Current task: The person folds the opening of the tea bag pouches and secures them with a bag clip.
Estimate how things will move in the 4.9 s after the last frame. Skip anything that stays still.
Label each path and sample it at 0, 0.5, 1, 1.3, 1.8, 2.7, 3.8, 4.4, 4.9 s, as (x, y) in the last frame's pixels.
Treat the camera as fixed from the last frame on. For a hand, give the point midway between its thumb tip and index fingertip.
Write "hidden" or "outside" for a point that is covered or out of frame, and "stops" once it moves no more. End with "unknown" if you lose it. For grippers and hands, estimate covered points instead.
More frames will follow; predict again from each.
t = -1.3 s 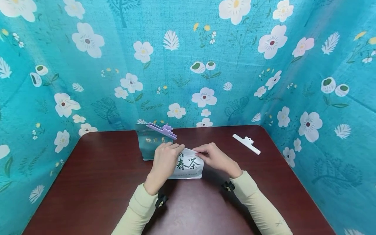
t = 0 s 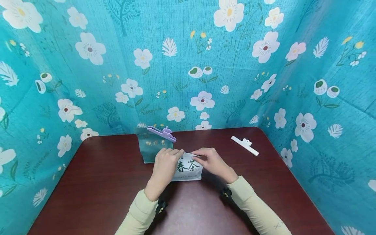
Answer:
right hand: (195, 157) (194, 157) (188, 155) (188, 154) (186, 153) (192, 155) (193, 156) (187, 154) (185, 153)

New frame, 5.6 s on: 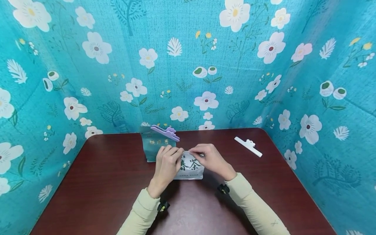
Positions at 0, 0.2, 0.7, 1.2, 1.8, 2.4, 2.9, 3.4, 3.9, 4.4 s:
right hand: (192, 154) (194, 155) (198, 156) (198, 157) (198, 157) (201, 156) (200, 156) (200, 155) (217, 146) (246, 139)

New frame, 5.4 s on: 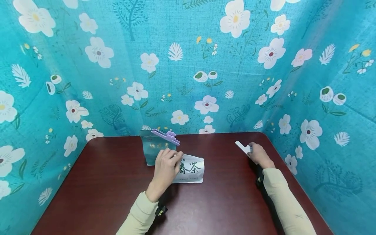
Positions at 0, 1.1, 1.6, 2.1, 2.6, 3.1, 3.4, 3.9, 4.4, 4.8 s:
white bag clip: (248, 151) (241, 150) (228, 149) (213, 154) (206, 156) stops
right hand: (252, 149) (244, 148) (231, 150) (218, 154) (212, 158) (208, 156) (207, 156) (208, 157) (211, 157) (212, 158)

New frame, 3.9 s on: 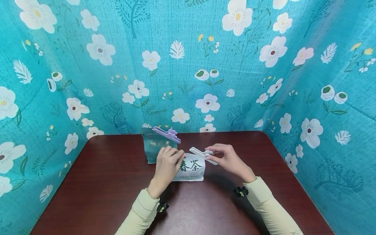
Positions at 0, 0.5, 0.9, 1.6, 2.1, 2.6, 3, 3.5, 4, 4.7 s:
white bag clip: (204, 155) (205, 155) (206, 155) (201, 155) (198, 155) (196, 153) (195, 153) (192, 152) (191, 151) (187, 150)
left hand: (188, 154) (189, 154) (188, 154) (189, 153) (188, 152) (186, 150) (185, 151) (182, 149) (181, 147) (178, 148)
right hand: (209, 155) (212, 156) (213, 156) (208, 157) (204, 156) (202, 155) (200, 155) (198, 154) (198, 153) (193, 151)

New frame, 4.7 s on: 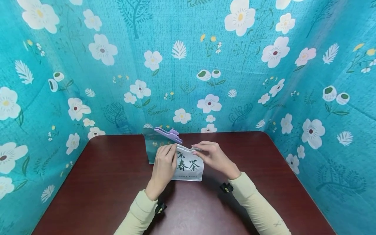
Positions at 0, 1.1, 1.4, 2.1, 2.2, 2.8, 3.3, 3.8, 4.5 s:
white tea pouch with green characters: (184, 165) (184, 164) (184, 165) (185, 165) (185, 165) (185, 166) (185, 165) (193, 164) (208, 150)
white bag clip: (189, 150) (189, 150) (188, 149) (189, 150) (188, 150) (187, 151) (184, 152) (193, 151) (208, 137)
left hand: (180, 148) (180, 148) (179, 147) (180, 147) (180, 149) (180, 150) (182, 152) (191, 150) (206, 137)
right hand: (195, 151) (194, 150) (194, 149) (194, 150) (194, 151) (187, 152) (184, 154) (193, 151) (208, 138)

